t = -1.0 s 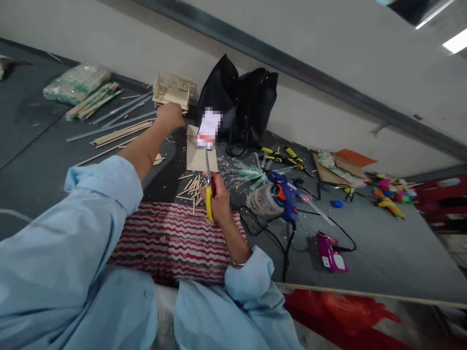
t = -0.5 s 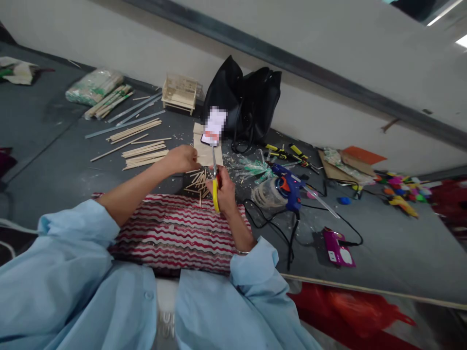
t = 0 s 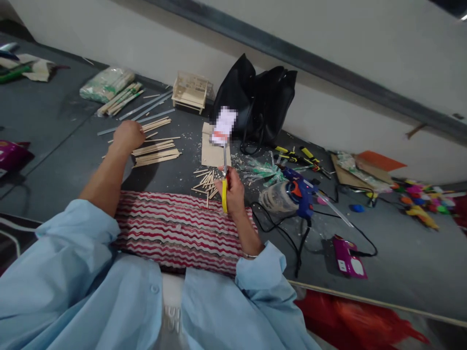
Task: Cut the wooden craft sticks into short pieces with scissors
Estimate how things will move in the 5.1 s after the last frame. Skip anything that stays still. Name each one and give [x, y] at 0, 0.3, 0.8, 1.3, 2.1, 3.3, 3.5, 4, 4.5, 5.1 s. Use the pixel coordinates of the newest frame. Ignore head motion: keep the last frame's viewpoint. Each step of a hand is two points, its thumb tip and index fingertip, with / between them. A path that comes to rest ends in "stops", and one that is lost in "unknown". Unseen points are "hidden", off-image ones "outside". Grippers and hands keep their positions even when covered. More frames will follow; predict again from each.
short wooden stick: hidden hidden [145, 104] [179, 135] [182, 140] [190, 143] [195, 150] hidden hidden hidden
wooden craft stick: [136, 136] [140, 129] [146, 119] [183, 134] [184, 130] [197, 133] [202, 144] [213, 158] stops
left hand: [141, 134]/[140, 134] [142, 140]/[139, 138] [148, 114]/[154, 108] [188, 133]/[190, 134] [190, 137]/[188, 148] [198, 144]/[190, 155] [201, 151]/[189, 159] [202, 163]/[199, 168] [202, 165]/[198, 170] [204, 162]/[198, 167]
right hand: [216, 180]/[219, 168] [216, 179]/[218, 169] [216, 179]/[218, 168] [215, 178]/[218, 169] [214, 179]/[217, 168] [211, 180]/[215, 169] [209, 182]/[212, 170] [208, 182]/[211, 171] [216, 190]/[209, 174] [215, 190]/[211, 173]

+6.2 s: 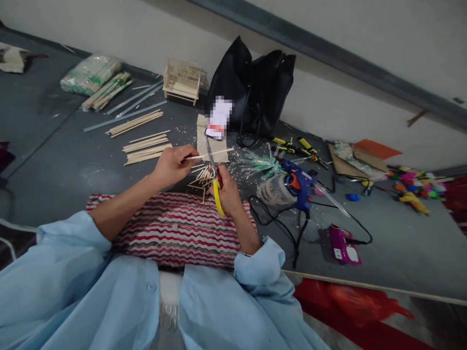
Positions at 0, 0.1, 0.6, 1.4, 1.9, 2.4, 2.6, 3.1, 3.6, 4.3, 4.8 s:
yellow and red handled scissors: [215, 174] [215, 174] [214, 173] [220, 176] [222, 175] [220, 174] [216, 176] [214, 175] [225, 171] stops
short wooden stick: hidden hidden [193, 155] [199, 176] [195, 168] [190, 152] [187, 151] [189, 153] [176, 138] hidden hidden
wooden craft stick: [207, 155] [207, 155] [204, 154] [201, 163] [199, 168] [197, 153] [195, 151] [195, 152] [172, 140] [154, 130] [146, 131]
left hand: [199, 157]/[196, 161] [199, 158]/[196, 162] [202, 159]/[199, 162] [198, 177]/[198, 180] [202, 174]/[193, 180] [202, 158]/[204, 158] [203, 157]/[203, 155] [203, 158]/[202, 158] [171, 140]/[176, 138] [153, 133]/[154, 135] [127, 126]/[126, 127]
right hand: [212, 187]/[208, 171] [212, 187]/[207, 171] [212, 186]/[208, 169] [210, 175]/[211, 169] [214, 174]/[215, 169] [210, 175]/[215, 166] [207, 178]/[210, 169] [205, 180]/[208, 171] [216, 170]/[220, 168] stops

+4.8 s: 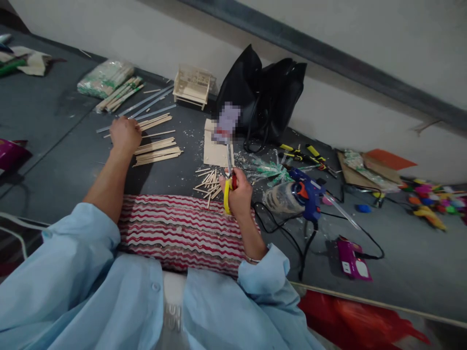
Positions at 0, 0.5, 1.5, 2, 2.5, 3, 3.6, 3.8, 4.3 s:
wooden craft stick: hidden [150, 124] [183, 131] stops
left hand: [137, 128]/[135, 129] [138, 137]/[137, 134] [189, 155]/[188, 148] [192, 141]/[190, 149] [185, 130]/[195, 148] [190, 142]/[188, 152] [193, 140]/[191, 147] [196, 141]/[195, 147] [193, 143]/[191, 150]

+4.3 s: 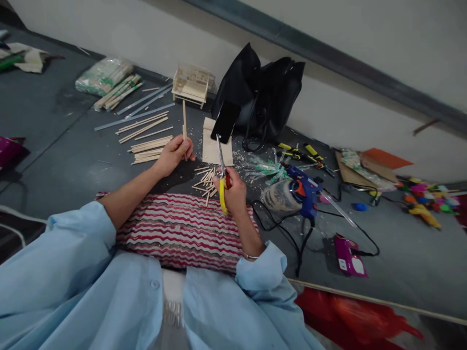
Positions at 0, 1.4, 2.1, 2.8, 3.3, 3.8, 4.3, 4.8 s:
short wooden stick: [184, 137] hidden hidden hidden [204, 163] [205, 164] [191, 142] [202, 173]
wooden craft stick: [185, 126] [216, 157] [220, 155] [218, 158] [219, 161] [219, 161] [213, 141] hidden
left hand: [192, 141]/[190, 149] [202, 162]/[202, 167] [202, 159]/[201, 163] [201, 160]/[201, 160] [194, 162]/[203, 162] [196, 162]/[203, 161] [197, 146]/[191, 157] [196, 173]/[196, 176]
right hand: [214, 177]/[217, 170] [212, 181]/[215, 164] [218, 186]/[217, 168] [215, 190]/[214, 176] [216, 190]/[216, 173] [216, 190]/[216, 175] [215, 185]/[218, 169] [218, 175]/[220, 171]

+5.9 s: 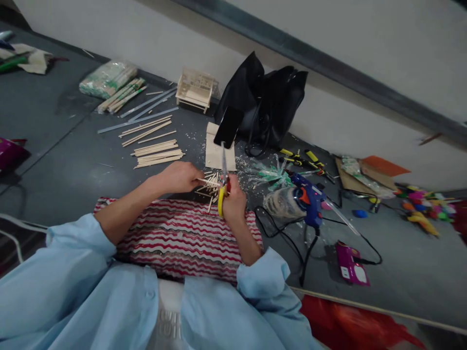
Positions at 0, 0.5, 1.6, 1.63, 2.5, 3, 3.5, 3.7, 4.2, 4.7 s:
short wooden stick: [204, 181] [196, 146] [197, 158] [197, 157] [197, 160] [197, 160] [197, 161] [197, 162] [197, 158] [198, 157]
wooden craft stick: hidden [201, 155] [207, 162] [206, 161] [207, 164] stops
left hand: [200, 180]/[195, 186] [206, 156]/[203, 164] [206, 167]/[205, 166] [206, 167]/[205, 166] [206, 168]/[204, 167] [206, 169]/[205, 167] [205, 169]/[204, 169] [205, 170]/[205, 168] [205, 164]/[204, 169] [205, 164]/[202, 171]

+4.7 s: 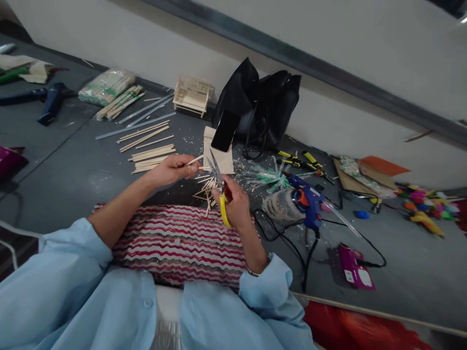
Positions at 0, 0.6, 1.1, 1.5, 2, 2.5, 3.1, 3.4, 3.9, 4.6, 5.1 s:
short wooden stick: [194, 160] [193, 162] [193, 163] [193, 163] [195, 165] [194, 164] hidden hidden hidden hidden [168, 127]
wooden craft stick: [203, 168] [202, 169] [202, 170] [203, 170] [203, 171] [203, 171] [167, 169] stops
wooden craft stick: hidden hidden hidden hidden hidden hidden hidden hidden hidden [143, 128] [169, 122]
left hand: [201, 168]/[199, 175] [200, 171]/[199, 174] [200, 172]/[203, 172] [200, 171]/[204, 171] [200, 173]/[203, 174] [200, 172]/[204, 171] [158, 154]/[164, 155] [144, 133]/[144, 137] [144, 141]/[145, 143] [142, 143]/[139, 136] [175, 147]/[175, 142]

